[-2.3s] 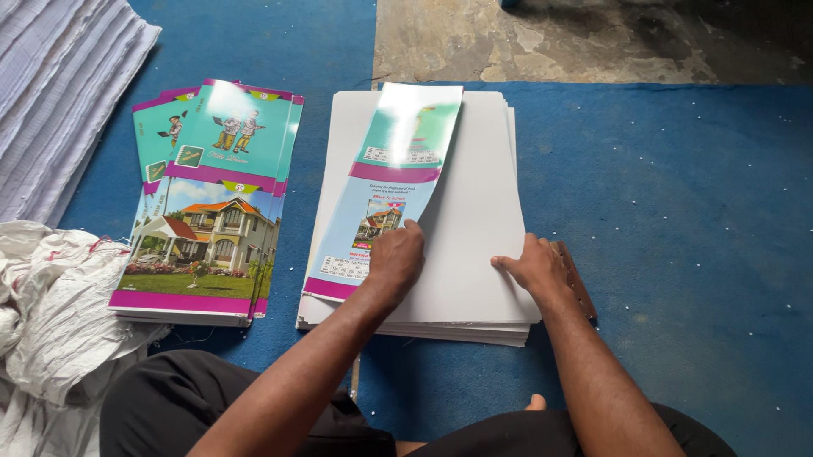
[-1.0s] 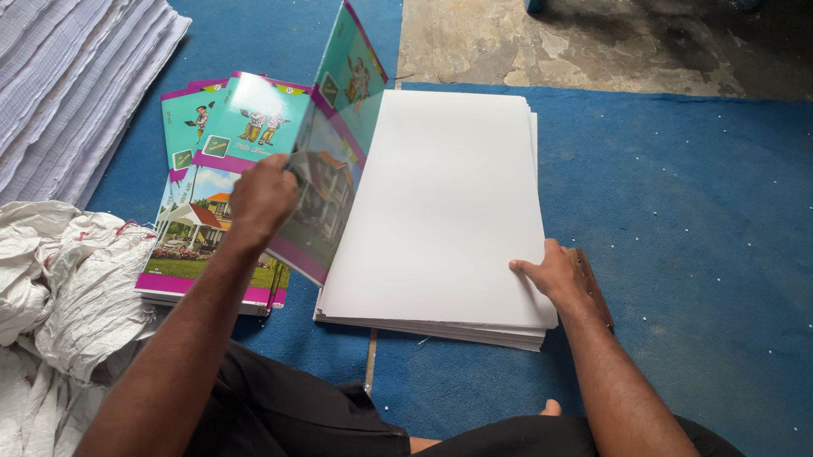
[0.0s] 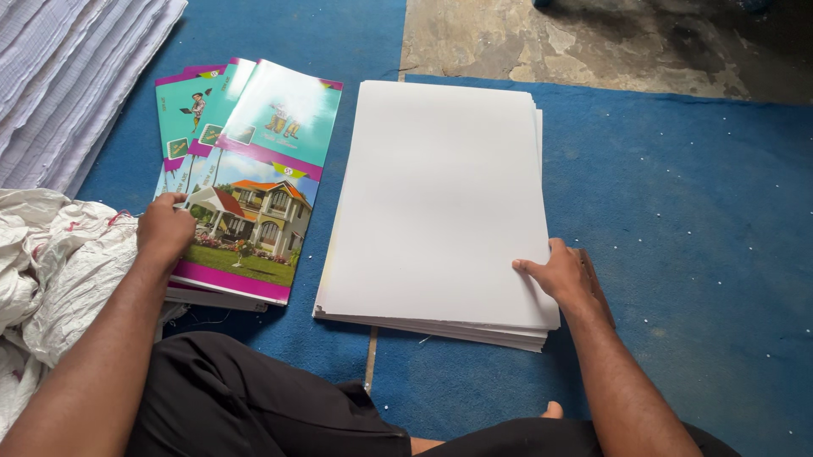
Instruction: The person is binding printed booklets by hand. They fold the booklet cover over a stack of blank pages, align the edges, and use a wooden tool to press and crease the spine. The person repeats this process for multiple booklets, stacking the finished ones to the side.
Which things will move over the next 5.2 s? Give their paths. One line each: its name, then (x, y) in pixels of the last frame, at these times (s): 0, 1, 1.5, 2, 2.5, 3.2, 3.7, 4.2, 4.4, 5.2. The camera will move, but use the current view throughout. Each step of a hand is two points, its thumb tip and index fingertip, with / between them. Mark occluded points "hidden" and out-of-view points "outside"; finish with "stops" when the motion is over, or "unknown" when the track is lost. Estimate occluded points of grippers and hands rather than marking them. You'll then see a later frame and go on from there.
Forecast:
teal and magenta booklet cover: (441, 198) (441, 198) (441, 198) (446, 199) (450, 197) (454, 201) (468, 201) (469, 201) (467, 200) (480, 182)
left hand: (182, 217)/(183, 197) (261, 206)/(258, 194) (365, 247)/(352, 223) (367, 267)/(356, 240) (368, 257)/(353, 233) (359, 244)/(353, 251) (372, 243)/(359, 255) (389, 246)/(369, 243) (392, 244)/(377, 225) (411, 209)/(410, 225)
right hand: (514, 264)/(547, 247) (516, 263)/(542, 258) (517, 264)/(540, 259) (516, 265)/(554, 250) (544, 238)/(553, 228) (545, 255)/(560, 232) (570, 234)/(572, 228) (546, 214)/(549, 232) (530, 212)/(547, 208) (439, 243)/(442, 224)

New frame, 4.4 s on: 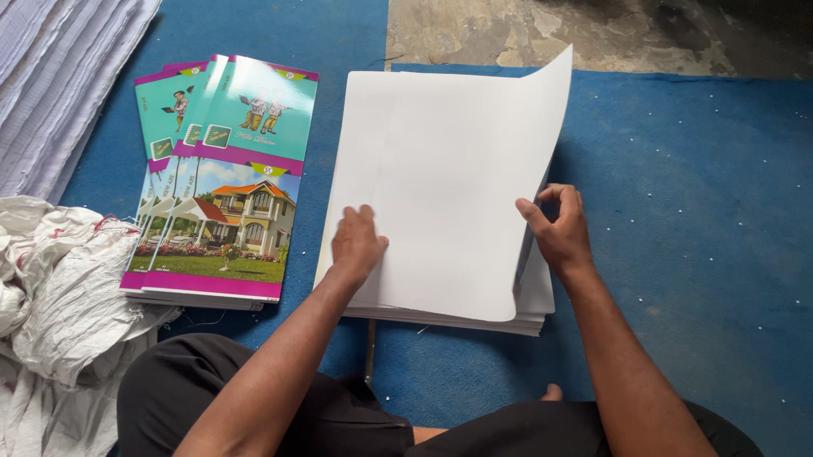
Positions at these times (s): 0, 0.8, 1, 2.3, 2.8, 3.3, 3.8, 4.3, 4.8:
teal and magenta booklet cover: (460, 193) (469, 175) (452, 171) (438, 174) stops
left hand: (385, 240)/(370, 221) (403, 204)/(403, 220) (404, 202)/(401, 215) (390, 217)/(379, 215) (384, 217)/(376, 216) (377, 217)/(374, 216) (387, 216)/(374, 213) stops
right hand: (521, 203)/(538, 198) (431, 237)/(434, 218) (411, 236)/(414, 221) (422, 207)/(444, 174) (441, 194)/(454, 164) stops

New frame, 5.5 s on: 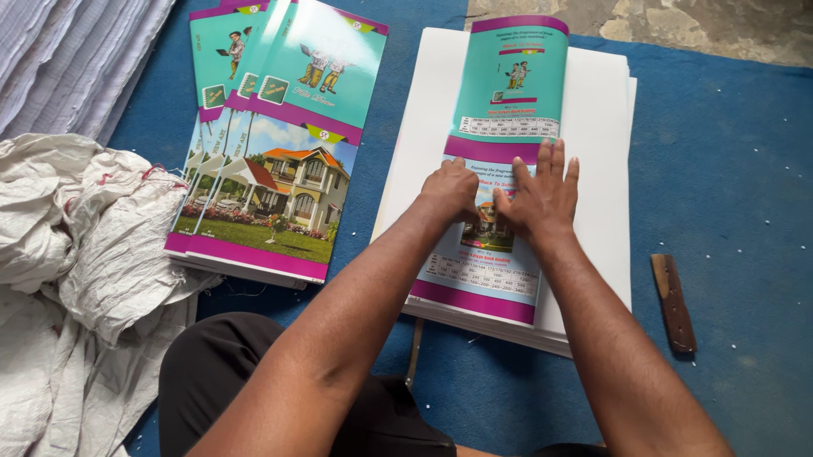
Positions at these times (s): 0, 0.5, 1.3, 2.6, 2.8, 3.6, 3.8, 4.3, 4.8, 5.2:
flat brown wooden creasing tool: (673, 303) (673, 303) (673, 303) (659, 280) (649, 242) (548, 207) (552, 187) (553, 149) (554, 116) (558, 90)
left hand: (476, 228)/(462, 196) (469, 231)/(473, 182) (466, 231)/(489, 174) (480, 232)/(483, 174) (480, 232)/(482, 174) (482, 234)/(483, 172) (482, 236)/(484, 175) (481, 232)/(483, 174) stops
right hand: (498, 193)/(520, 158) (491, 194)/(516, 156) (512, 186)/(529, 159) (642, 287)/(660, 282) (636, 251)/(648, 242) (550, 220)/(536, 193) (554, 202)/(544, 176) (560, 160)/(550, 136) (562, 130)/(558, 106) (559, 106)/(565, 84)

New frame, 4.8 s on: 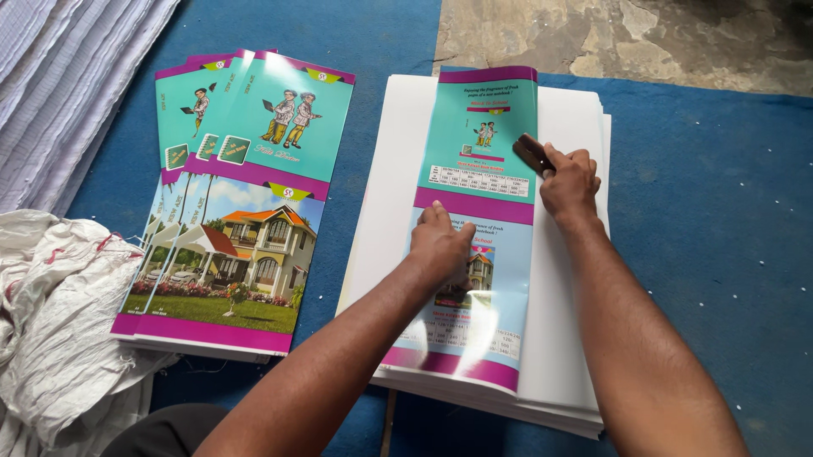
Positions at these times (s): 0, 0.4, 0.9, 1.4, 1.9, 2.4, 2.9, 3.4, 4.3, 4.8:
flat brown wooden creasing tool: (541, 164) (543, 135) (544, 108) (542, 113) (532, 159) (531, 223) (526, 280) (520, 348) (534, 402) (653, 355)
left hand: (470, 292)/(465, 228) (466, 293)/(463, 224) (463, 289)/(461, 222) (462, 291)/(459, 224) (463, 292)/(464, 224) (466, 289)/(464, 223) (469, 287)/(461, 227) (464, 285)/(456, 230) (462, 280)/(459, 263) (529, 333)/(488, 262)
right hand: (551, 173)/(545, 148) (546, 148)/(551, 124) (545, 123)/(556, 101) (541, 127)/(551, 103) (529, 170)/(527, 145) (532, 232)/(522, 205) (533, 285)/(513, 258) (530, 341)/(506, 320) (545, 387)/(517, 361) (641, 338)/(642, 319)

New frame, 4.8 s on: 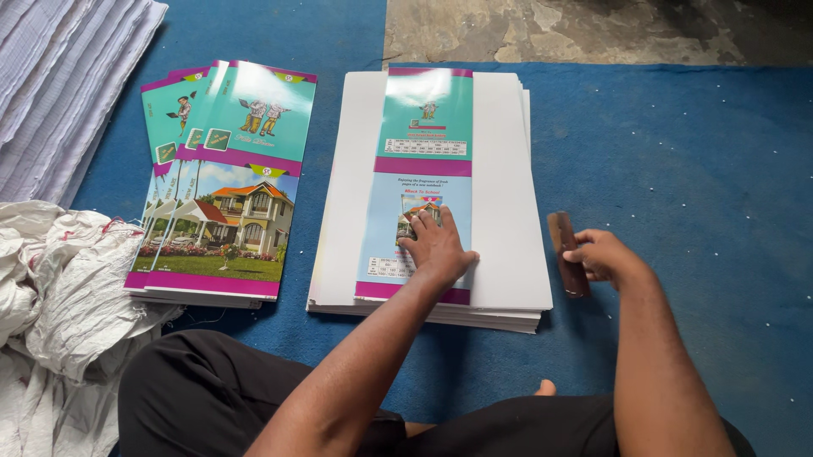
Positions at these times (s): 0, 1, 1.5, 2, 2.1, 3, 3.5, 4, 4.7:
teal and magenta booklet cover: (422, 179) (402, 176) (362, 150) (304, 145) (296, 150) (244, 178) (243, 171) stops
teal and magenta booklet cover: (432, 188) (432, 188) (432, 188) (432, 188) (432, 188) (432, 188) (444, 185) (445, 180) (465, 188)
flat brown wooden creasing tool: (568, 254) (594, 272) stops
left hand: (477, 256)/(439, 204) (425, 219)/(419, 226) (356, 167)/(351, 174) (252, 169)/(257, 176) (238, 178)/(246, 184) (176, 227)/(172, 217) (234, 214)/(223, 189) (329, 232)/(338, 247) (363, 248)/(359, 235)
right hand: (566, 253)/(569, 242) (512, 249)/(540, 244) (513, 250)/(539, 245) (515, 249)/(543, 244) (514, 248)/(543, 240) (514, 250)/(549, 238) (532, 234)/(551, 226) (544, 231)/(547, 228) (562, 226)/(571, 203)

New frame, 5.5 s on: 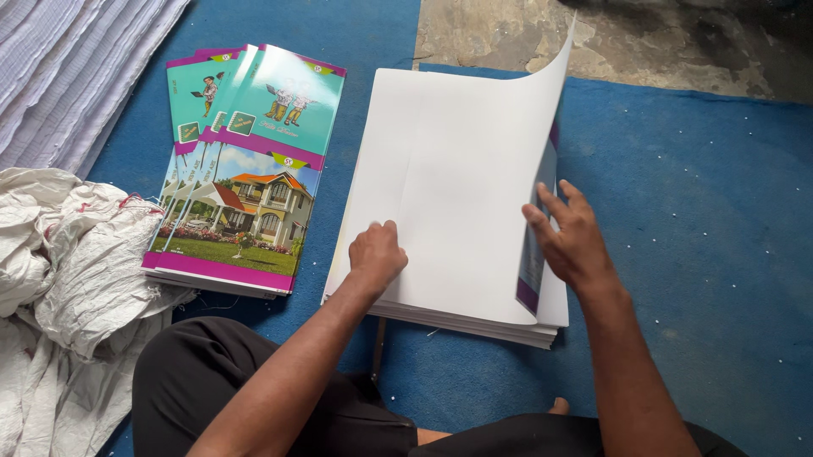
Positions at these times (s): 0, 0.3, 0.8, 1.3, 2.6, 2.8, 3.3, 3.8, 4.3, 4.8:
teal and magenta booklet cover: (489, 190) (512, 179) (492, 168) (468, 165) (466, 173) stops
left hand: (394, 249)/(389, 242) (408, 250)/(425, 235) (436, 204)/(423, 227) (434, 207)/(427, 215) (405, 211)/(401, 202) (405, 212)/(401, 203) (404, 213)/(400, 201) (397, 211)/(394, 201) (398, 211)/(393, 202) (414, 214)/(421, 211)
right hand: (527, 210)/(543, 189) (509, 223)/(515, 189) (463, 233)/(467, 201) (439, 229)/(444, 206) (452, 198)/(480, 165) stops

